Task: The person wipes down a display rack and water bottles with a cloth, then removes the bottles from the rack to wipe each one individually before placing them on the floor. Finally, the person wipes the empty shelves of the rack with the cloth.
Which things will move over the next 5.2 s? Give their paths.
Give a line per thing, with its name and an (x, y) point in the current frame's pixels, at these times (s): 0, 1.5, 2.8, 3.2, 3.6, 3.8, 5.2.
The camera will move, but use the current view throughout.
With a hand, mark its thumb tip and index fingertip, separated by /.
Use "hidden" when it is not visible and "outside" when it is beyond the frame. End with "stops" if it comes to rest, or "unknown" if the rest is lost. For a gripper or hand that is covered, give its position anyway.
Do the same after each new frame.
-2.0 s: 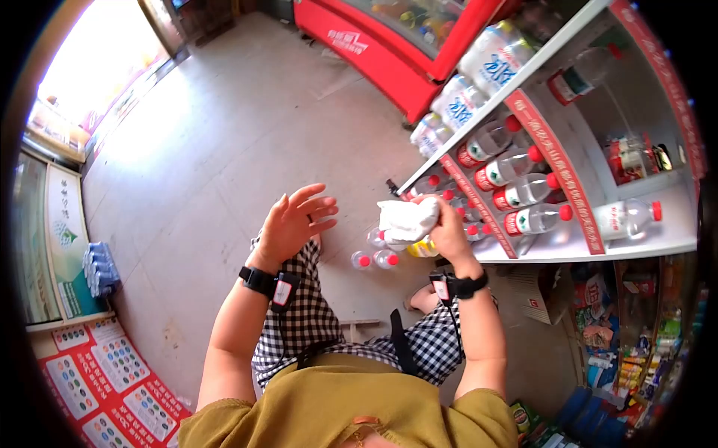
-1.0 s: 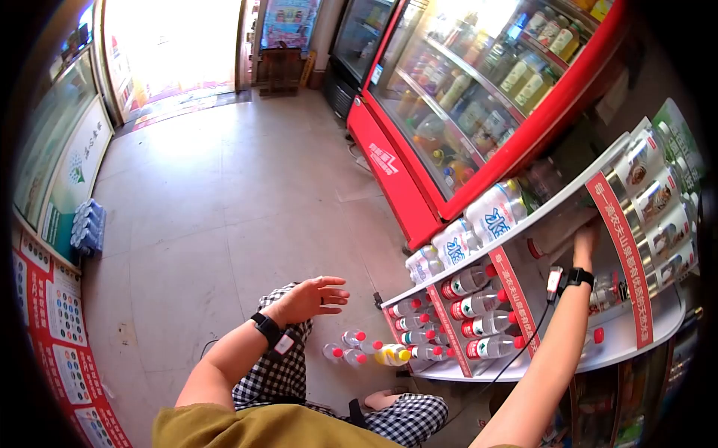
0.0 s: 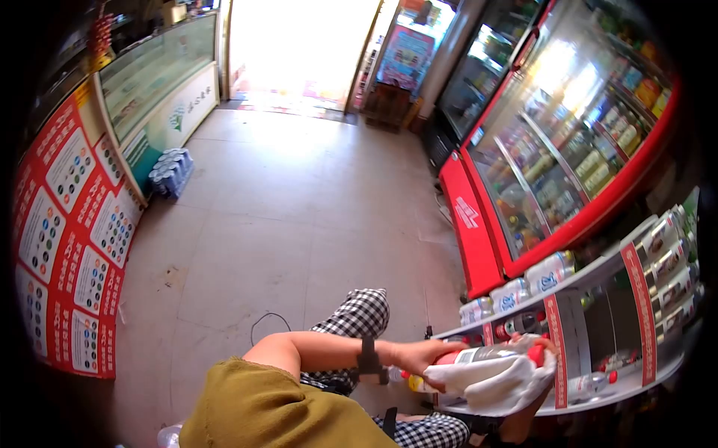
white cloth: (494, 382) (454, 397) (466, 389) (421, 388) (428, 400) (439, 393) (428, 346)
red-capped water bottle with green picture label: (488, 357) (471, 359) (452, 368) (404, 374) (418, 342) (423, 339) (426, 354)
left hand: (444, 386)/(476, 349) (436, 396)/(453, 363) (439, 350)/(442, 344) (451, 333)/(453, 331) (439, 292)/(440, 284) (440, 315)/(441, 297) (424, 279)/(429, 285)
right hand: (534, 348)/(538, 334) (442, 377)/(477, 367) (450, 373)/(457, 365) (414, 372)/(422, 355) (414, 384)/(439, 365) (431, 381)/(445, 364) (434, 344)/(441, 341)

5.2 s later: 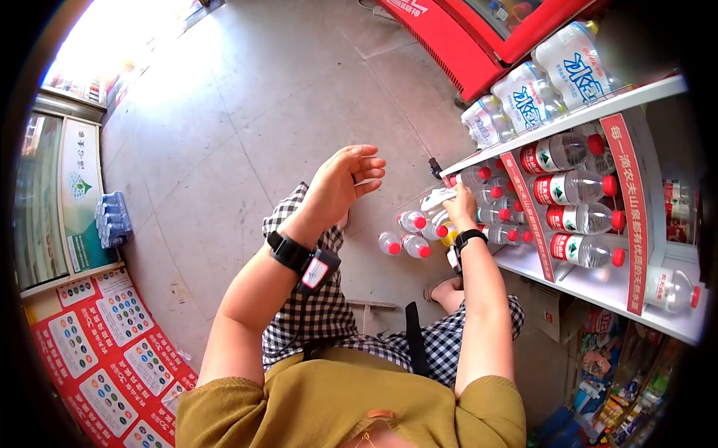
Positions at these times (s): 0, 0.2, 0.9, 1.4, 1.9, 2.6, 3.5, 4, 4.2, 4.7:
white cloth: (438, 200) (433, 204) (462, 204) (678, 328) (672, 310) (494, 447) (492, 422) (418, 407) (426, 393) (468, 401)
red-capped water bottle with white label: (670, 290) (670, 290) (670, 290) (676, 305) (663, 288) (472, 353) (468, 369) (438, 315) (415, 335) (445, 335)
left hand: (355, 146)/(373, 147) (355, 146)/(374, 147) (369, 151)/(382, 153) (380, 165)/(388, 165) (400, 208)/(404, 196) (431, 400)/(474, 349) (424, 438)/(469, 372) (427, 344)/(451, 285) (430, 355)/(457, 318) (431, 355)/(467, 340)
right hand: (444, 196)/(452, 187) (441, 201)/(447, 193) (473, 208)/(475, 194) unknown

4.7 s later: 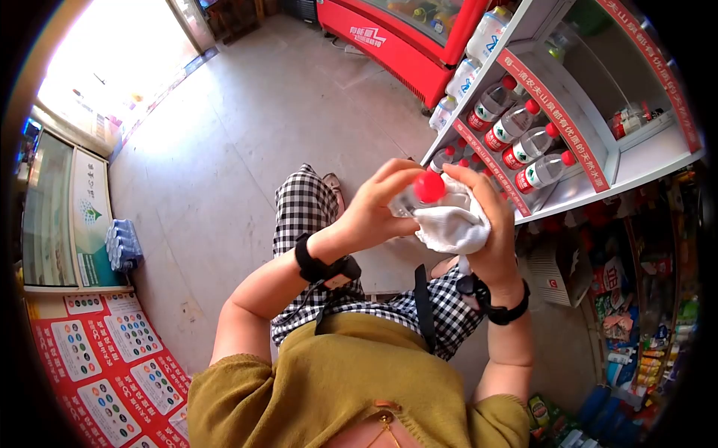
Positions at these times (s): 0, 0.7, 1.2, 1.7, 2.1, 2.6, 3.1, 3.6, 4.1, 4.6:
white cloth: (453, 222) (384, 164) (375, 198) (374, 202) (383, 190) (412, 169) (423, 200) (409, 199) (390, 210) (408, 166)
red-capped water bottle with white label: (422, 198) (384, 177) (381, 205) stops
red-capped water bottle with red and white label: (544, 171) (544, 171) (544, 171) (544, 171) (544, 171) (544, 171) (544, 171) (544, 171) (541, 174) (453, 187)
left hand: (415, 213)/(429, 171) (363, 140)/(359, 127) (357, 132)/(361, 130) (370, 141)/(372, 140) (376, 146)/(375, 145) (394, 161)/(403, 158) (424, 205)/(427, 183) (391, 188)/(404, 182) (377, 183)/(392, 180) (392, 162)/(408, 139)
right hand: (434, 216)/(448, 172) (390, 165)/(394, 155) (382, 195)/(384, 186) (384, 195)/(382, 192) (387, 186)/(388, 175) (410, 181)/(426, 144) (421, 223)/(437, 179) (527, 176)/(557, 169) (519, 172)/(533, 179) (438, 211)/(450, 180)

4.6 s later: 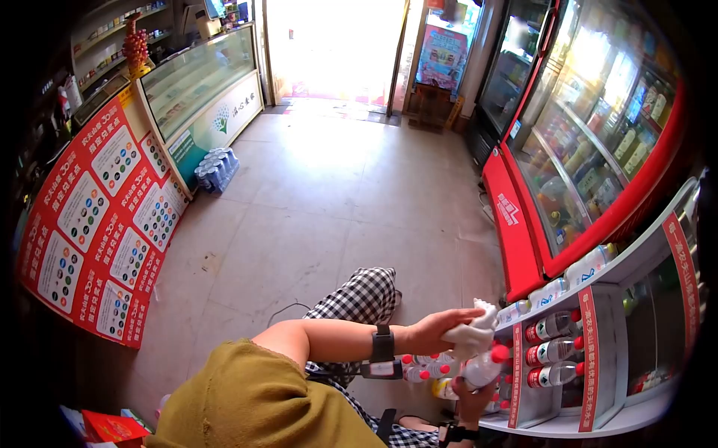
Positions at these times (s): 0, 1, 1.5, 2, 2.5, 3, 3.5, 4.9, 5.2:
white cloth: (472, 332) (468, 368) (475, 337) (494, 344) (482, 343) (479, 379) (509, 359) (450, 378) (446, 383)
red-capped water bottle with red and white label: (482, 368) (461, 372) (468, 349) (481, 356) (479, 360) (502, 354) (486, 370) (493, 364) (498, 366)
left hand: (466, 321)/(485, 314) (481, 359)/(494, 356) (495, 329)/(498, 324) (496, 335)/(514, 328) (515, 326)/(514, 332) (498, 365)/(503, 327) (519, 354)/(530, 341) (463, 388)/(473, 359) (469, 378)/(467, 373)
right hand: (460, 377)/(485, 362) (440, 374)/(465, 356) (446, 368)/(473, 344) (458, 369)/(479, 352) (456, 375)/(473, 355) (479, 366)/(489, 350) (478, 390)/(464, 367) (490, 368)/(491, 346) (498, 369)/(498, 350)

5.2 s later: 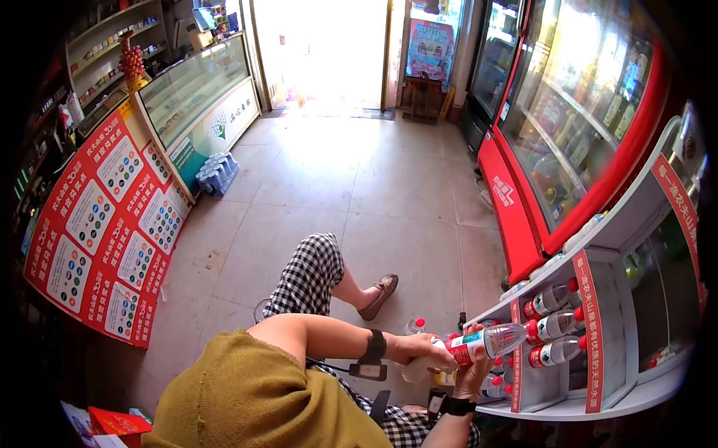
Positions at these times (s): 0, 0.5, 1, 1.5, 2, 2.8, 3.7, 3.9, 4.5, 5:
white cloth: (427, 363) (429, 338) (449, 330) (475, 311) (444, 324) (416, 272) hidden hidden (413, 306) (443, 296)
red-capped water bottle with red and white label: (485, 344) (481, 337) (446, 346) (451, 348) (454, 342) (421, 288) (398, 324) stops
red-capped water bottle with red and white label: (556, 352) (556, 352) (556, 352) (556, 352) (556, 352) (556, 352) (556, 352) (556, 352) (554, 360) (503, 341)
left hand: (451, 356)/(453, 354) (449, 334)/(448, 326) (465, 338)/(474, 321) (464, 333)/(477, 321) (455, 327)/(468, 307) (422, 281)/(425, 267) (396, 319)/(396, 315) (395, 321)/(397, 316) (414, 298)/(422, 287) (437, 284)/(452, 267)
right hand: (482, 345)/(486, 327) (461, 337)/(479, 326) (430, 354)/(437, 335) (437, 346)/(453, 326) (439, 348)/(458, 329) (506, 340)/(514, 334) (526, 344)/(535, 342) (541, 353)/(552, 358) (538, 350)/(555, 356) (478, 343)/(513, 331)

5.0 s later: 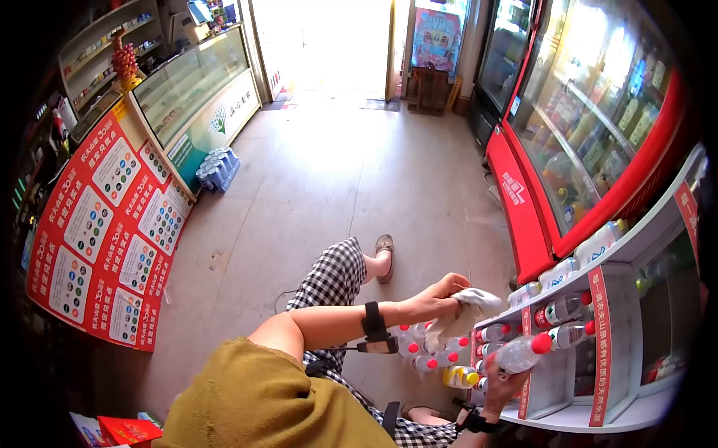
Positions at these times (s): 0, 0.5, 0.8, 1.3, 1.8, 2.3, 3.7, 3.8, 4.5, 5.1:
white cloth: (462, 314) (425, 315) (403, 334) (416, 305) (418, 298) (418, 350) (426, 355) (423, 354) (426, 285) (416, 264)
red-capped water bottle with red and white label: (517, 356) (436, 346) (406, 354) (402, 335) (416, 333) (457, 311) (484, 319) (483, 320) (429, 298) (426, 310)
left hand: (458, 302)/(472, 284) (425, 298)/(449, 296) (405, 323)/(439, 289) (417, 281)/(429, 274) (426, 270)/(443, 269) (423, 356)/(454, 308) (430, 371)/(455, 322) (429, 371)/(454, 319) (435, 280)/(445, 250) (425, 264)/(438, 251)
right hand: (493, 357)/(526, 346) (410, 365)/(446, 346) (393, 374)/(425, 349) (377, 377)/(409, 350) (406, 374)/(429, 348) (436, 362)/(442, 338) (470, 311)/(515, 300) (467, 311)/(516, 302) (397, 342)/(451, 315) (408, 358)/(448, 318)

